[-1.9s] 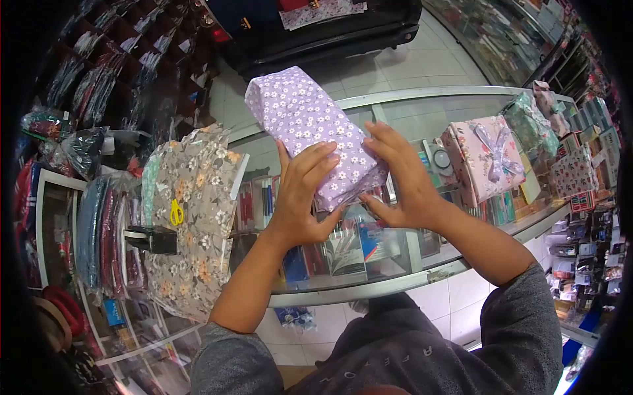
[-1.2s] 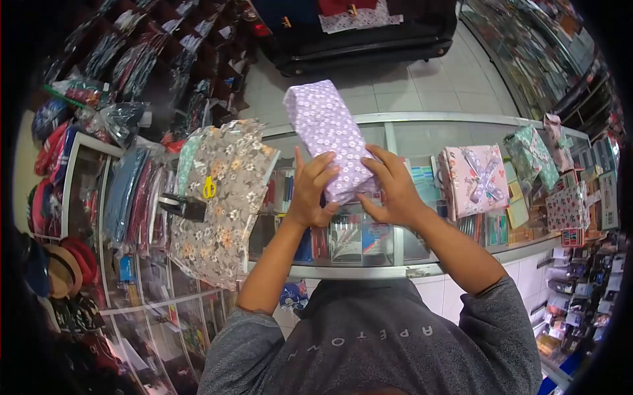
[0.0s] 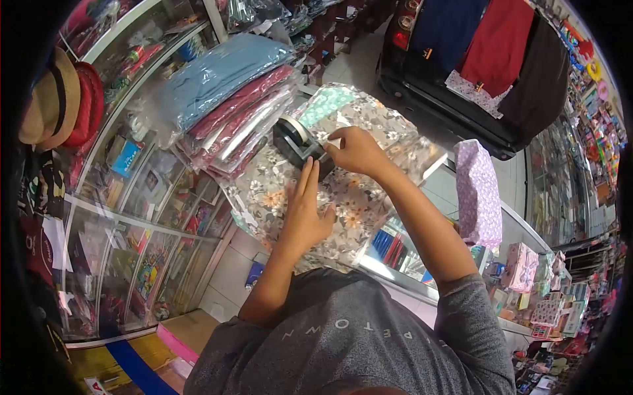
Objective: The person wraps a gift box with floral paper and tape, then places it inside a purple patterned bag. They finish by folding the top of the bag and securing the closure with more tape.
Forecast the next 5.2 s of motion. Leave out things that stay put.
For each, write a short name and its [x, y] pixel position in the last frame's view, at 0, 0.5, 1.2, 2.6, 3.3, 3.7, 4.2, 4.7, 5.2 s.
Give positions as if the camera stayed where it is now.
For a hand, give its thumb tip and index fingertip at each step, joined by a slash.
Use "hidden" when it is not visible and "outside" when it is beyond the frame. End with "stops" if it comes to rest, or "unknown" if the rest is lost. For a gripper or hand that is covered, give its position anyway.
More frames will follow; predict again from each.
piece of clear tape: hidden hidden hidden [329, 156] [330, 158] [335, 170] [387, 222] [449, 266] [503, 255]
left hand: [330, 206]/[315, 161] [323, 208]/[314, 159] [320, 206]/[313, 160] [324, 206]/[316, 161] [324, 208]/[315, 161] [324, 208]/[316, 162] [375, 229]/[381, 199] [445, 264]/[448, 246] [495, 250]/[501, 233]
right hand: [326, 147]/[333, 140] [319, 149]/[325, 154] [325, 141]/[327, 147] [331, 158]/[334, 163] [334, 162]/[335, 165] [335, 175]/[335, 178] [390, 231]/[388, 222] [452, 273]/[452, 264] [504, 258]/[507, 255]

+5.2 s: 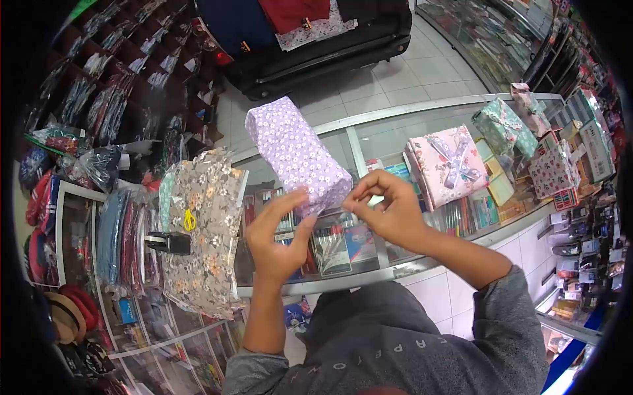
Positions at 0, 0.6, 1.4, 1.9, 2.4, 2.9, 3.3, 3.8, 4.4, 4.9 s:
piece of clear tape: [342, 205] [350, 194] [335, 192] [334, 186] stops
left hand: [312, 215]/[300, 190] [327, 192]/[333, 161] [323, 184]/[330, 157] [323, 183]/[331, 157] [321, 193]/[332, 160] [325, 186]/[332, 158] stops
right hand: [348, 206]/[354, 197] [356, 203]/[362, 182] [344, 198]/[358, 168] [338, 194]/[357, 167] [338, 190]/[354, 168] [337, 191]/[353, 170] [339, 193]/[351, 174] stops

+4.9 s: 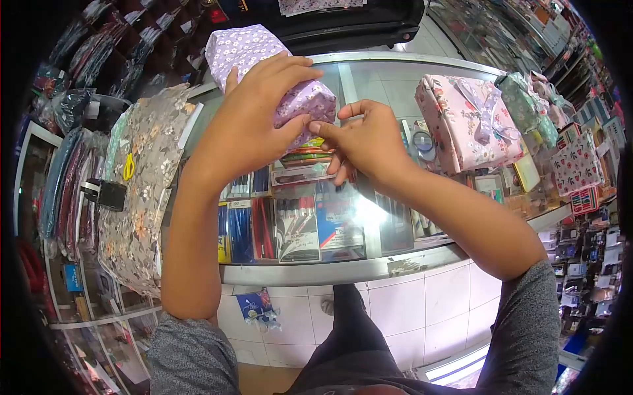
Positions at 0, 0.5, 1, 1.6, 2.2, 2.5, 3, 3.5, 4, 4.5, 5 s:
box wrapped in purple floral paper: [270, 80] [272, 85] [269, 74] [263, 71] [268, 67] stops
left hand: [294, 117]/[313, 76] [307, 112]/[306, 65] [304, 118]/[297, 86] [302, 129]/[303, 90] [311, 133]/[301, 88] [294, 175]/[297, 109] [120, 229]/[115, 214] [106, 216]/[95, 207] [110, 211]/[86, 201] [111, 207]/[87, 198] [111, 205]/[88, 199]
right hand: [314, 125]/[338, 117] [312, 132]/[338, 121] [330, 126]/[344, 119] [330, 130]/[342, 121] [330, 130]/[341, 123] [335, 151]/[341, 140] [162, 181]/[153, 168] [105, 181]/[114, 170] [101, 190]/[110, 186] [99, 187]/[106, 185] [97, 183]/[103, 184]

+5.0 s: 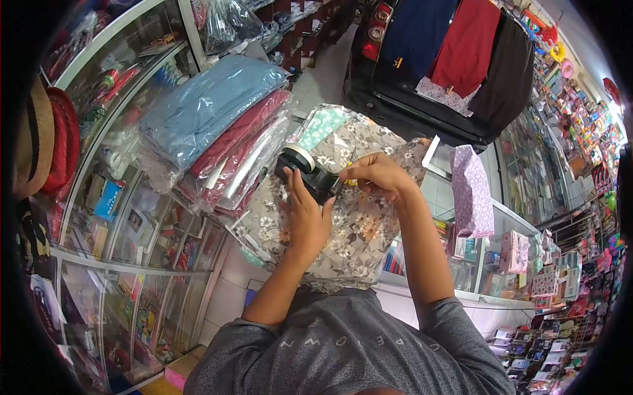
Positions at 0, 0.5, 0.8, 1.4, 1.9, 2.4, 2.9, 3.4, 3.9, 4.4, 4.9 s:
piece of clear tape: hidden hidden [338, 183] [342, 185] [345, 191] [393, 214] [458, 241] [500, 221] [482, 233] [476, 237] [469, 238]
left hand: [331, 199]/[294, 169] [332, 202]/[296, 170] [338, 202]/[296, 169] [333, 200]/[295, 170] [333, 199]/[294, 169] [359, 208]/[347, 179] [459, 240]/[454, 239] [496, 223]/[494, 223] [481, 230]/[482, 226] [476, 227]/[481, 206] [466, 233]/[486, 217]
right hand: [343, 175]/[347, 180] [343, 181]/[344, 181] [343, 186]/[344, 184] [348, 190]/[349, 190] [347, 193]/[352, 199] [397, 220]/[392, 212] [462, 246]/[458, 238] [504, 230]/[501, 217] [488, 237]/[483, 231] [479, 238]/[475, 238] [472, 239]/[469, 242]

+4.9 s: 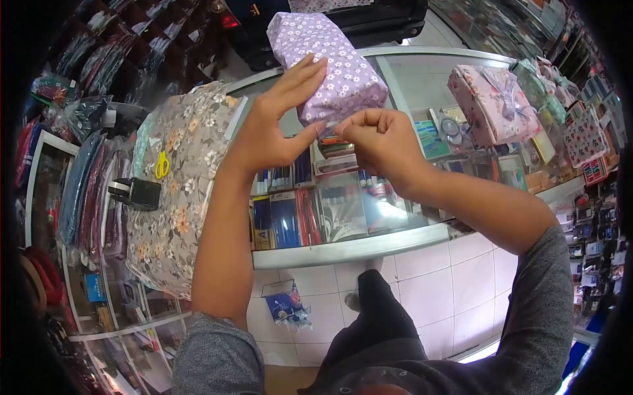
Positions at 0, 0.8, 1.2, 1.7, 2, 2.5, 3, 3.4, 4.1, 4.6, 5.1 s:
piece of clear tape: [331, 129] [347, 119] [341, 122] [336, 120] [340, 119] [338, 120] [336, 122] [335, 120] [337, 121] hidden hidden
left hand: [317, 127]/[331, 73] [332, 120]/[333, 71] [328, 121]/[332, 69] [323, 123]/[332, 69] [327, 124]/[337, 71] [328, 118]/[336, 71] [327, 117]/[334, 71] unknown
right hand: [337, 128]/[343, 136] [355, 122]/[359, 132] [352, 119]/[348, 124] [341, 118]/[347, 127] [340, 118]/[345, 125] [342, 122]/[343, 129] [343, 123]/[346, 137] [343, 121]/[347, 135] [341, 123]/[345, 139] [344, 115]/[358, 123] [353, 79]/[360, 53]

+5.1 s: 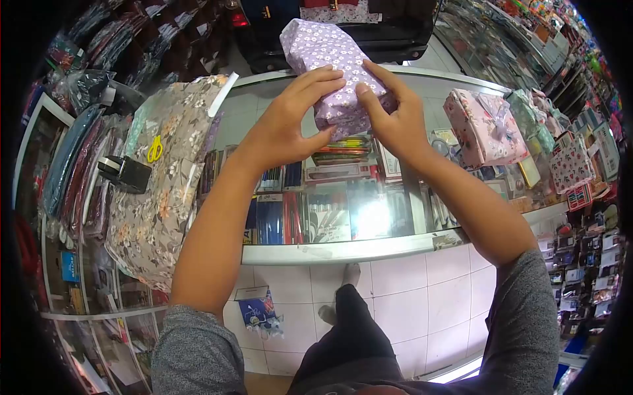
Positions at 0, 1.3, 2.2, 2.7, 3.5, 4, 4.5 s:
box wrapped in purple floral paper: [337, 73] [339, 75] [343, 73] [342, 74] [317, 49] [342, 64] [359, 107]
left hand: [331, 129]/[347, 83] [337, 128]/[340, 78] [332, 124]/[342, 76] [327, 125]/[340, 78] [323, 101]/[284, 49] [302, 110]/[289, 68] [325, 118]/[306, 48]
right hand: [358, 89]/[367, 67] [389, 71]/[381, 71] [347, 111]/[373, 56] [342, 117]/[374, 62] [338, 123]/[370, 50] [345, 120]/[392, 56] [358, 110]/[381, 46]

